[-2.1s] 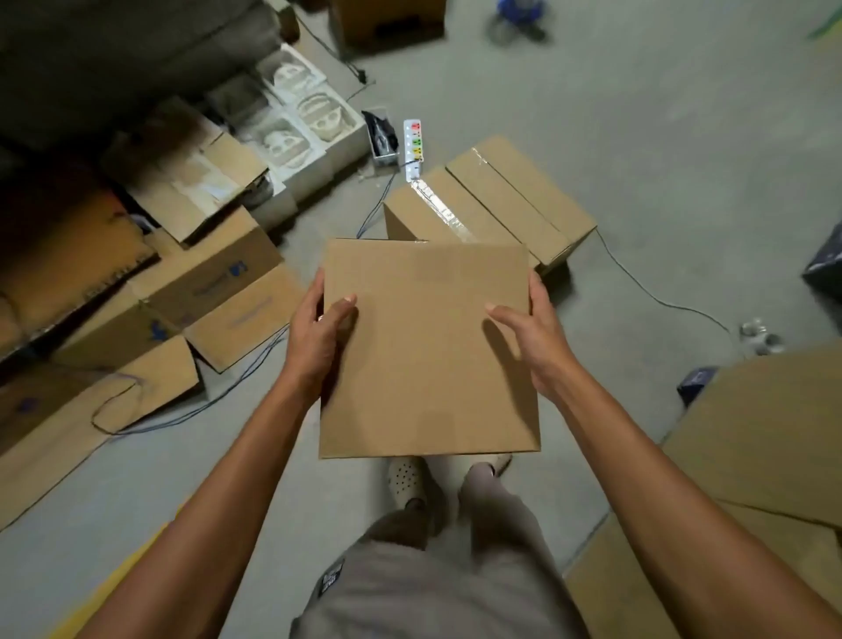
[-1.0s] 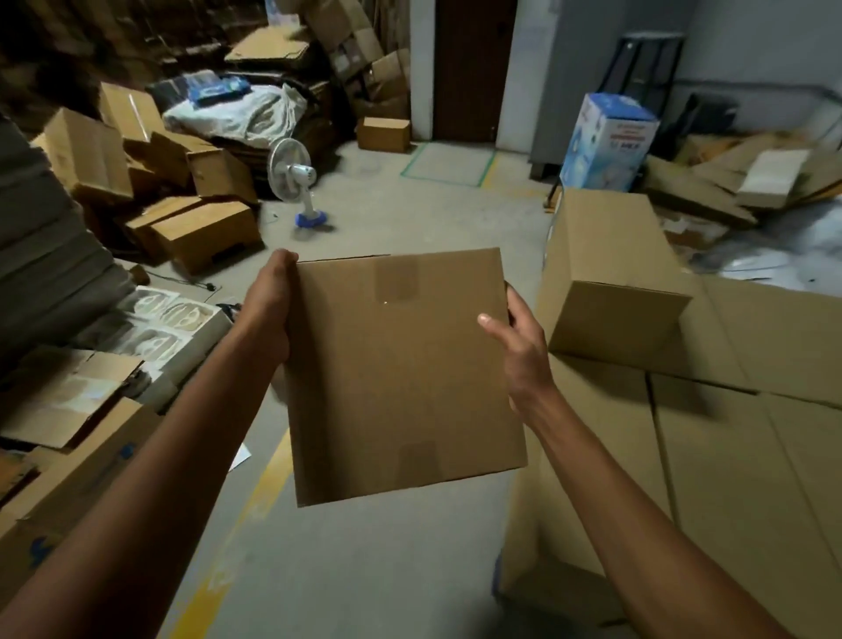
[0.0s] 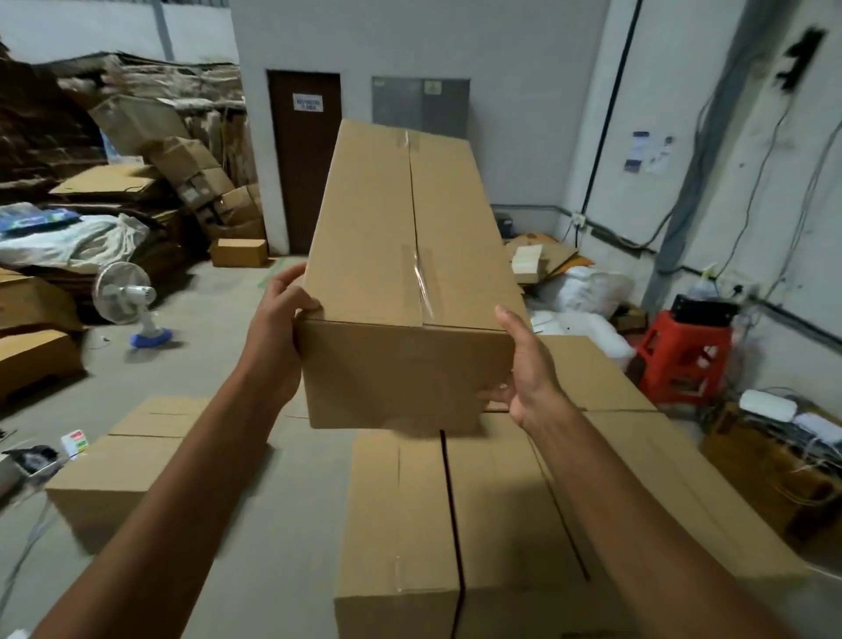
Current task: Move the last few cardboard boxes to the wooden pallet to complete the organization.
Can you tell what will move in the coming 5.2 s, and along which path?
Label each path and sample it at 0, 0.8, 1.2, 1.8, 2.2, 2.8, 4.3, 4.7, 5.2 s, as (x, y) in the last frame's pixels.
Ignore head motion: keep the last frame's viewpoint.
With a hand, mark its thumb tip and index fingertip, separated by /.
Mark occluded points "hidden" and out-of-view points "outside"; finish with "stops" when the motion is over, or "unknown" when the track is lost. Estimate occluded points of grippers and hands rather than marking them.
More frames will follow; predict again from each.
taped brown cardboard box: (410, 283) (531, 259) (514, 281) (493, 305) (478, 321) (476, 320) (478, 336) stops
left hand: (322, 303)/(326, 268) (482, 255)/(473, 246) (471, 285)/(466, 278) (463, 307)/(457, 306) (459, 332)/(443, 331) (467, 343)/(443, 337) (459, 390)/(427, 371) (373, 499)/(334, 476) (123, 606)/(86, 592)
right hand: (491, 304)/(489, 318) (585, 271)/(579, 286) (553, 278)/(552, 297) (525, 316)/(529, 330) (509, 339)/(518, 349) (508, 341)/(511, 334) (535, 382)/(529, 362) (444, 477)/(437, 449) (233, 531)/(246, 502)

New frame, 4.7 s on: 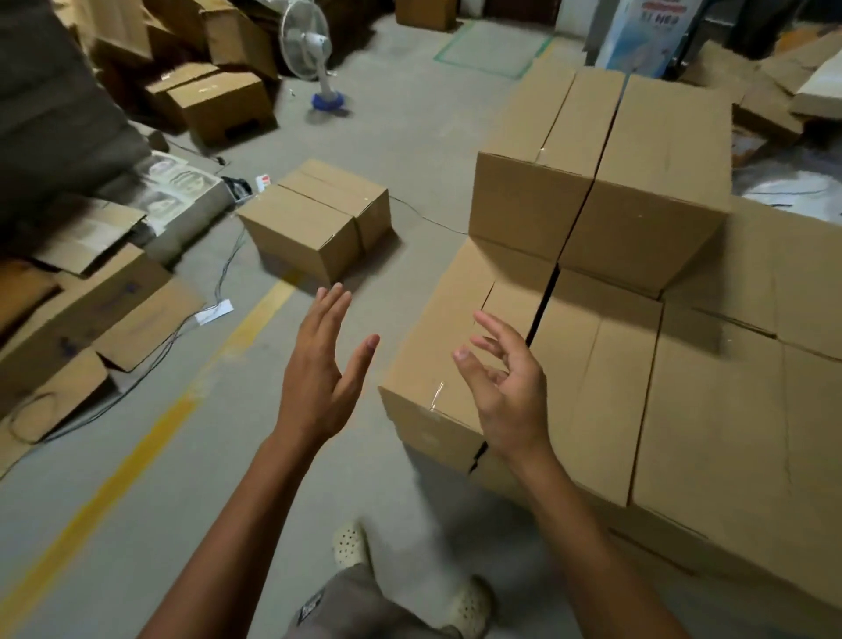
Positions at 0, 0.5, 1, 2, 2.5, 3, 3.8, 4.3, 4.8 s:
taped brown cardboard box: (345, 198) (345, 198) (345, 198) (345, 198) (345, 198) (336, 191) (339, 184) (352, 153) (324, 105)
left hand: (372, 333)/(348, 291) (183, 321)/(170, 298) (173, 225)/(164, 219) (274, 103)/(276, 119) (308, 151)/(319, 167) (344, 202)/(351, 204) (336, 188)/(334, 191) (301, 115)/(291, 117) (259, 27)/(252, 29)
right hand: (460, 348)/(474, 310) (269, 300)/(292, 279) (251, 208)/(271, 197) (331, 94)/(343, 95) (359, 126)/(367, 129) (374, 179)/(379, 180) (367, 165)/(375, 171) (343, 89)/(352, 89) (330, 27)/(328, 13)

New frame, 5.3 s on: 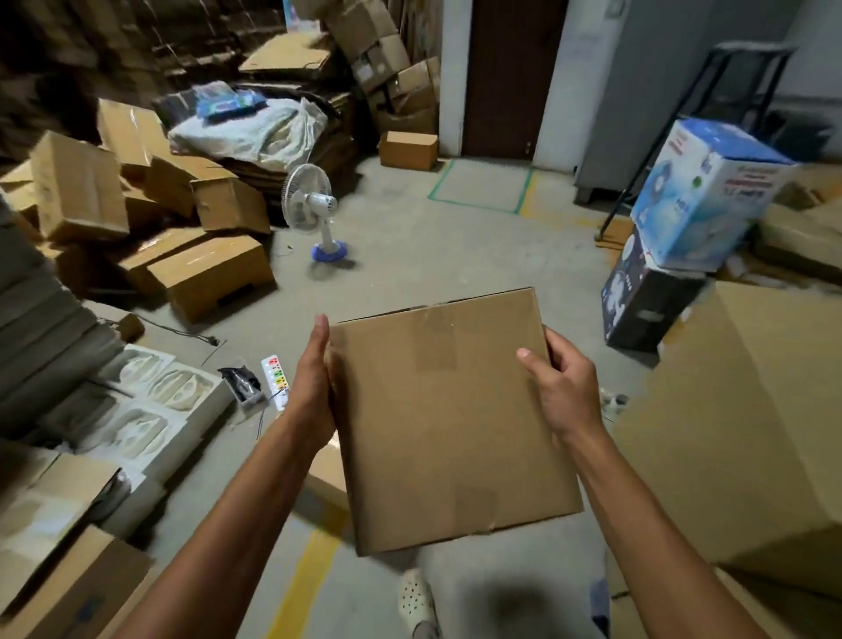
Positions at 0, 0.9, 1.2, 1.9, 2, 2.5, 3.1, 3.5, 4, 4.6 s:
taped brown cardboard box: (451, 419) outside hidden hidden hidden hidden outside outside outside outside

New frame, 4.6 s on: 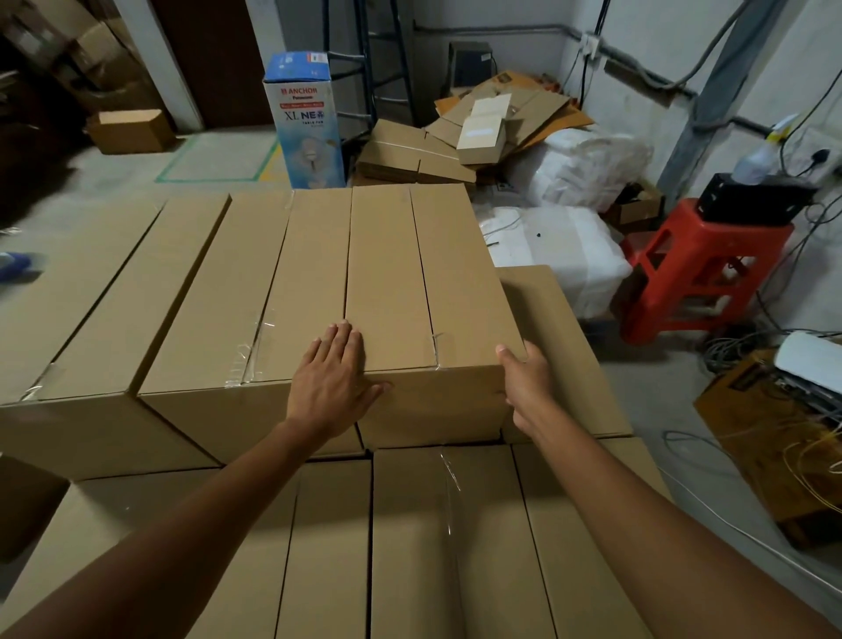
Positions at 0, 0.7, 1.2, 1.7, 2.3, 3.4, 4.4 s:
taped brown cardboard box: (428, 310) (424, 309) (419, 345) stops
left hand: (389, 380)/(351, 330) (381, 366)/(352, 309) (324, 422)/(261, 287) unknown
right hand: (500, 344)/(520, 338) (472, 362)/(500, 330) (479, 477)/(548, 365) unknown

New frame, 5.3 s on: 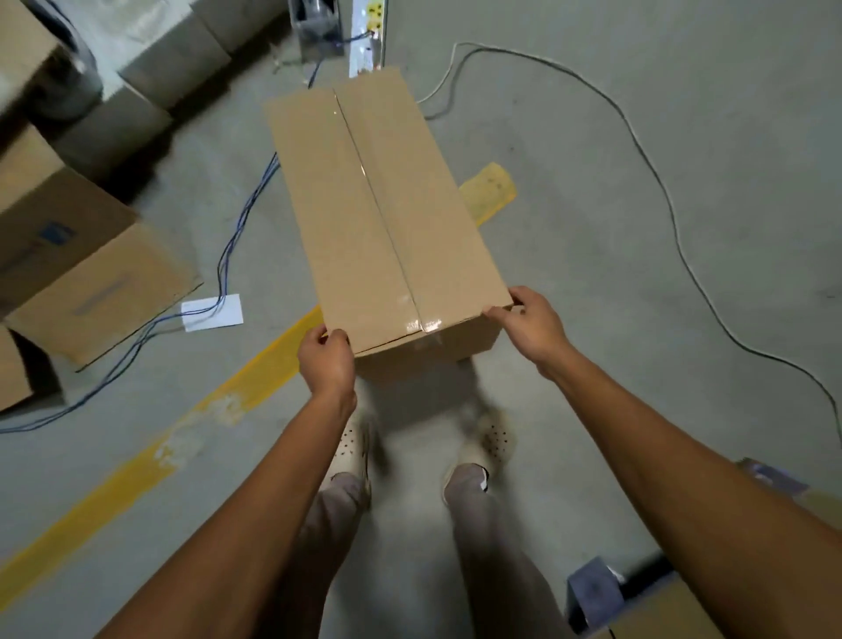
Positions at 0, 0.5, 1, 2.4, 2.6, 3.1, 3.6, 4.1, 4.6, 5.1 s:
taped brown cardboard box: (391, 221) (411, 358) outside hidden hidden hidden hidden hidden hidden hidden
left hand: (343, 342)/(348, 339) (64, 227)/(137, 176) unknown
right hand: (483, 308)/(493, 297) (544, 355)/(684, 243) unknown

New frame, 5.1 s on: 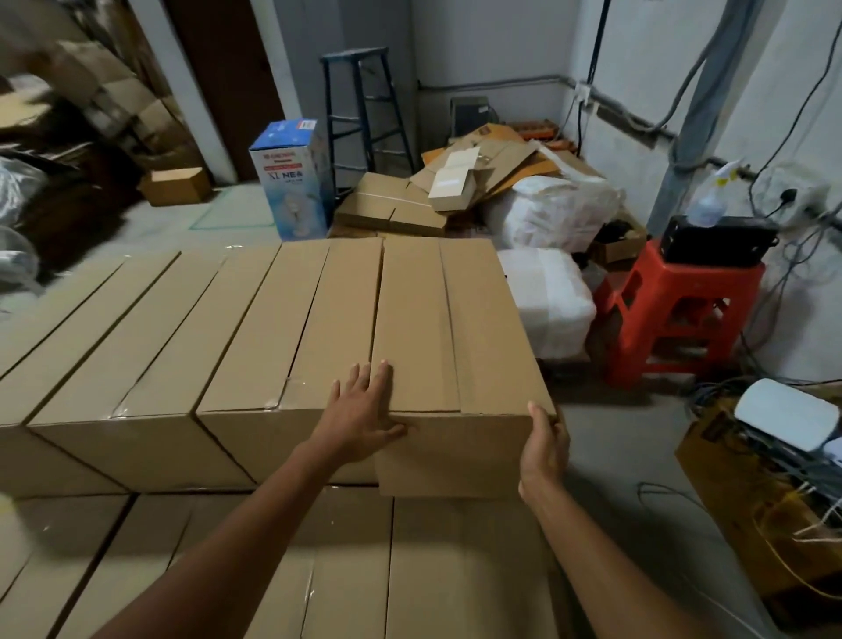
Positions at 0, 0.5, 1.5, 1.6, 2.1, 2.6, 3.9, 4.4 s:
left hand: (412, 424)/(382, 354) (389, 415)/(371, 372) (372, 381)/(365, 353) (368, 381)/(364, 353) (347, 367)/(348, 345) (193, 394)/(196, 370) (33, 406)/(44, 382) outside
right hand: (532, 401)/(530, 403) (514, 389)/(523, 375) (397, 377)/(421, 339) (399, 376)/(422, 338) (373, 375)/(404, 339) (232, 417)/(270, 370) (74, 431)/(137, 383) outside

